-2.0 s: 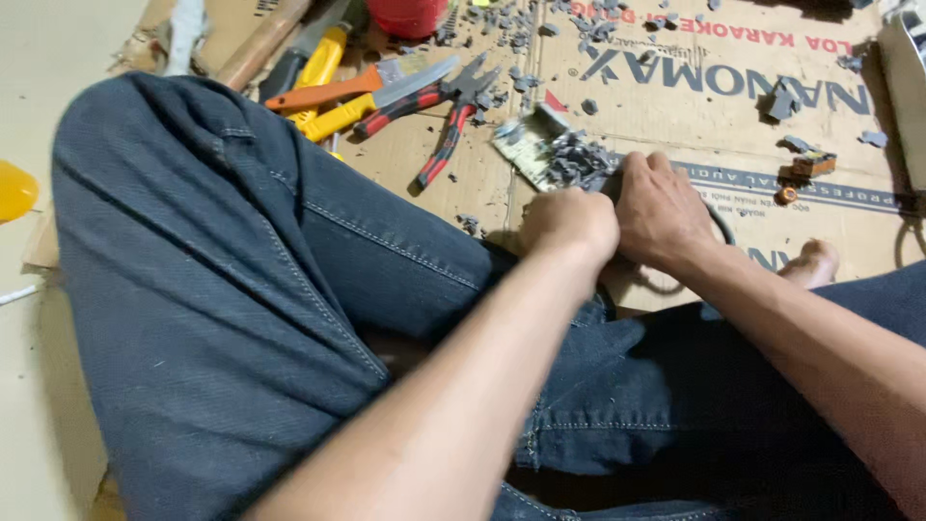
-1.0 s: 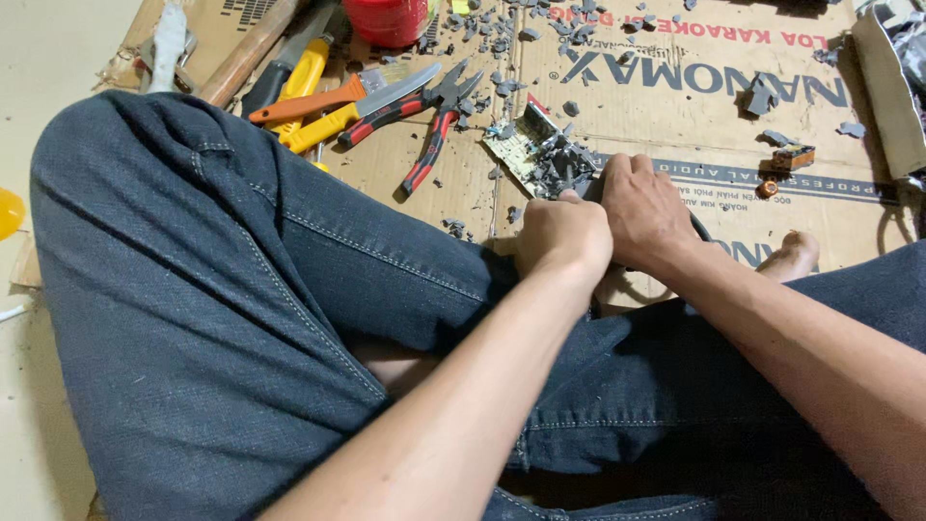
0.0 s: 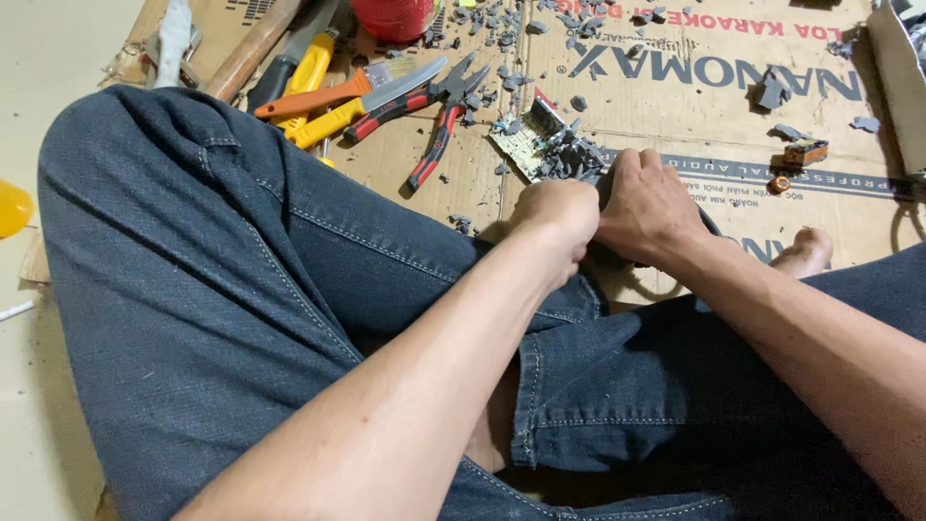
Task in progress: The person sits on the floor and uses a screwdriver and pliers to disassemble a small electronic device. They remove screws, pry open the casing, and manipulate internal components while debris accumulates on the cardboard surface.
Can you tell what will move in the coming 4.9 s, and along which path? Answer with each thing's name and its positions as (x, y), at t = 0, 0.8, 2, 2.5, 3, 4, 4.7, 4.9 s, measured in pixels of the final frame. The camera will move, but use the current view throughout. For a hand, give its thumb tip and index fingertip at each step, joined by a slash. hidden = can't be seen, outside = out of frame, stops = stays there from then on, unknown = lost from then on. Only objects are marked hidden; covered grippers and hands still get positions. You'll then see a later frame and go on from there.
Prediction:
grey electronic device with circuit board and cord: (590, 168) (596, 174) (584, 191) stops
amber-handled screwdriver: hidden (475, 122) (551, 176) (559, 174) (566, 174) (562, 175) hidden hidden
left hand: (574, 201)/(592, 223) (460, 133)/(463, 145) (535, 181)/(531, 200) (532, 167)/(518, 175) (530, 175)/(522, 172) (547, 175)/(521, 176) (537, 181)/(532, 184) (531, 205)/(523, 217)
right hand: (588, 219)/(619, 178) (568, 184)/(606, 153) (551, 243)/(583, 171) stops

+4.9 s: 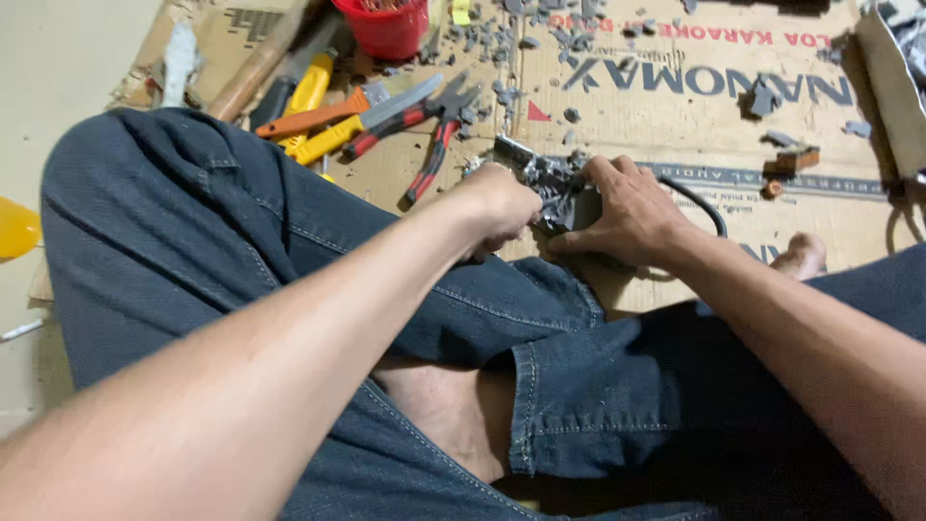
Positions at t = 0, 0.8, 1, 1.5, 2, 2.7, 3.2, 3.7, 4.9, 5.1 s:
left hand: (528, 215)/(520, 227) (537, 180)/(526, 183) (532, 188)/(512, 195) (533, 189)/(532, 199) (526, 176)/(553, 192) (533, 183)/(531, 191) (541, 219)/(543, 230) (542, 198)/(541, 206) (549, 216)/(557, 220) (543, 209)/(552, 223)

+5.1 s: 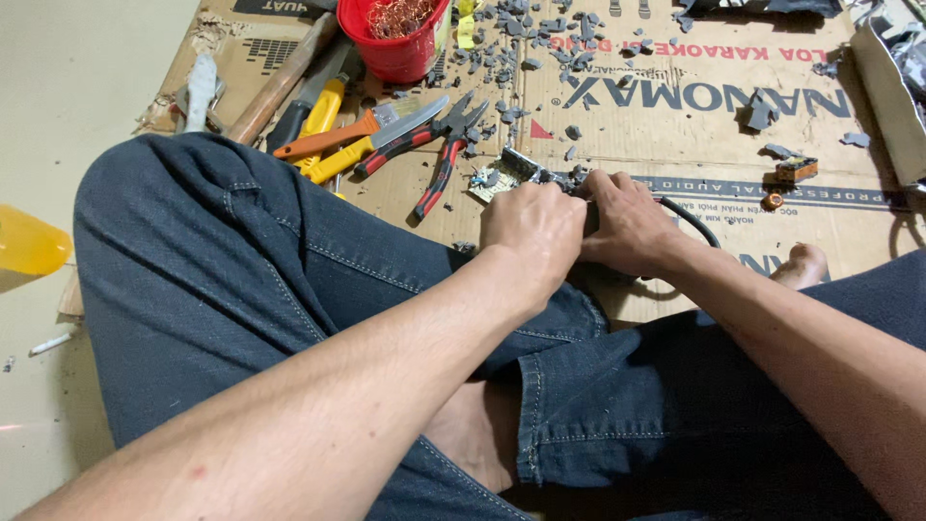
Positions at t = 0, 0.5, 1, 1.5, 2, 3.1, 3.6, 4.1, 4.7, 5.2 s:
grey electronic device with circuit board and cord: (584, 203) (587, 199) (582, 189) (597, 185) (612, 182) stops
yellow and red screwdriver: (337, 195) (337, 195) (337, 195) (337, 195) hidden (540, 202) (553, 206) stops
left hand: (548, 222)/(557, 235) (479, 177)/(491, 175) (473, 205)/(474, 190) (451, 150)/(436, 172) (386, 213)/(353, 180) (532, 205)/(521, 221) (544, 219)/(537, 214) stops
right hand: (561, 255)/(584, 199) (564, 216)/(591, 177) (556, 223)/(583, 175) (594, 225)/(617, 165) (606, 197)/(615, 167) (601, 207)/(606, 172) (592, 203)/(614, 167) (591, 206)/(611, 168) stops

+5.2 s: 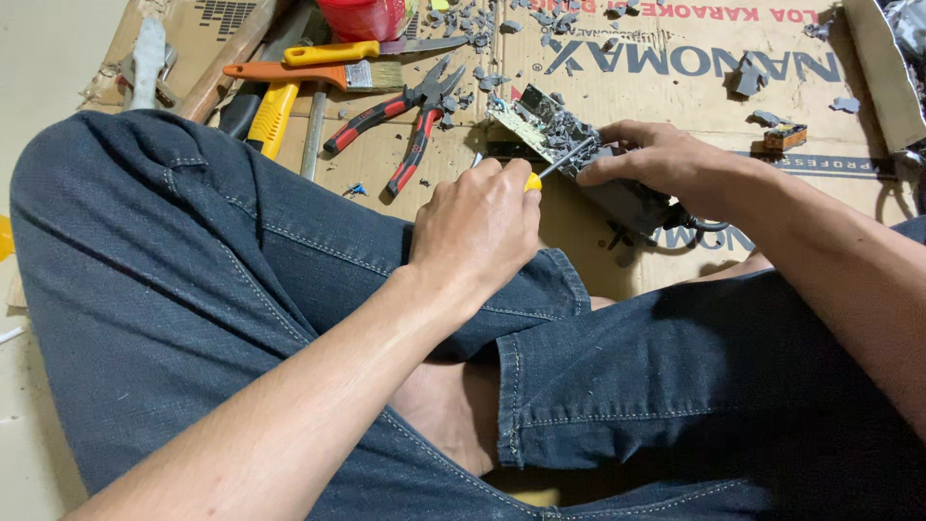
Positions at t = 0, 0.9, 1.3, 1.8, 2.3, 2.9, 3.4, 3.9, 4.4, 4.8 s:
left hand: (524, 196)/(520, 191) (514, 215)/(521, 195) (526, 208)/(518, 195) (528, 205)/(514, 195) (542, 201)/(531, 207) (524, 209)/(509, 193) (546, 204)/(521, 212) (538, 186)/(527, 217) (524, 201)/(504, 216) (540, 205)/(514, 193)
right hand: (569, 185)/(587, 142) (579, 182)/(591, 141) (579, 181)/(593, 138) (580, 180)/(590, 141) (564, 200)/(589, 147) stops

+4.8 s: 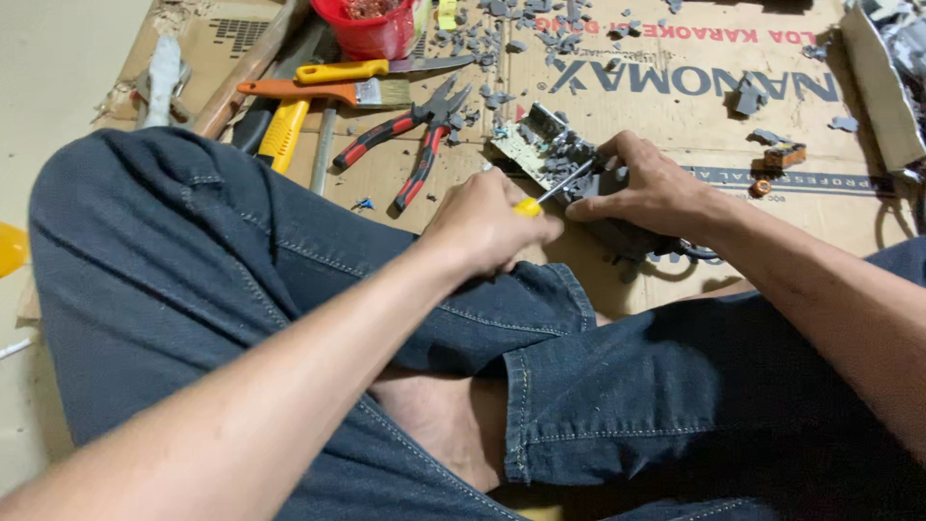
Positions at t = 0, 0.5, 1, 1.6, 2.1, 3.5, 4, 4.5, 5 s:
left hand: (545, 225)/(520, 212) (536, 189)/(536, 211) (533, 246)/(498, 221) (526, 225)/(497, 223) (527, 225)/(501, 222) (540, 230)/(515, 205) (572, 223)/(529, 228) (560, 216)/(537, 246) (561, 222)/(533, 250)

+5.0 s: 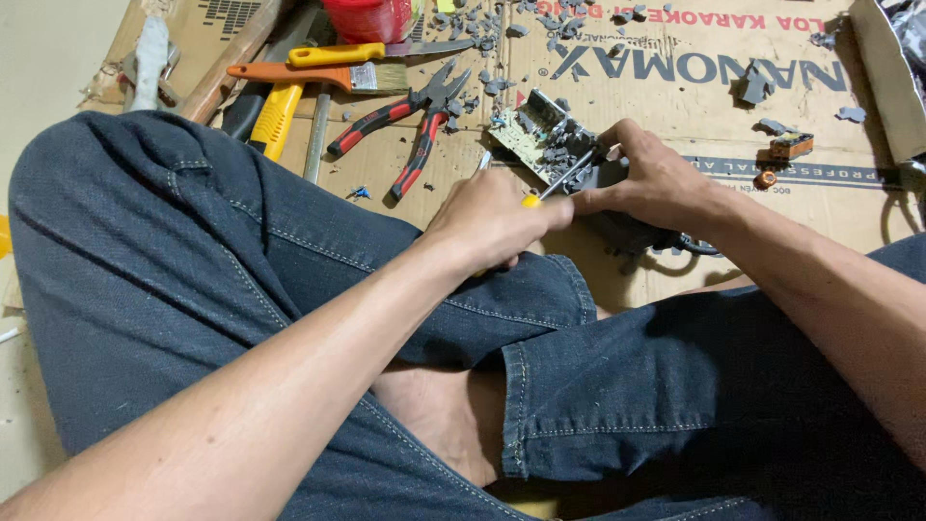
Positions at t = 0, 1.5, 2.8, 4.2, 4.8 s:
yellow and red screwdriver: (530, 203) (520, 216) (518, 230) (526, 243) (522, 240)
left hand: (565, 209)/(535, 238) (554, 228)/(525, 221) (543, 174)/(537, 217) (554, 205)/(548, 234) (554, 215)/(551, 224)

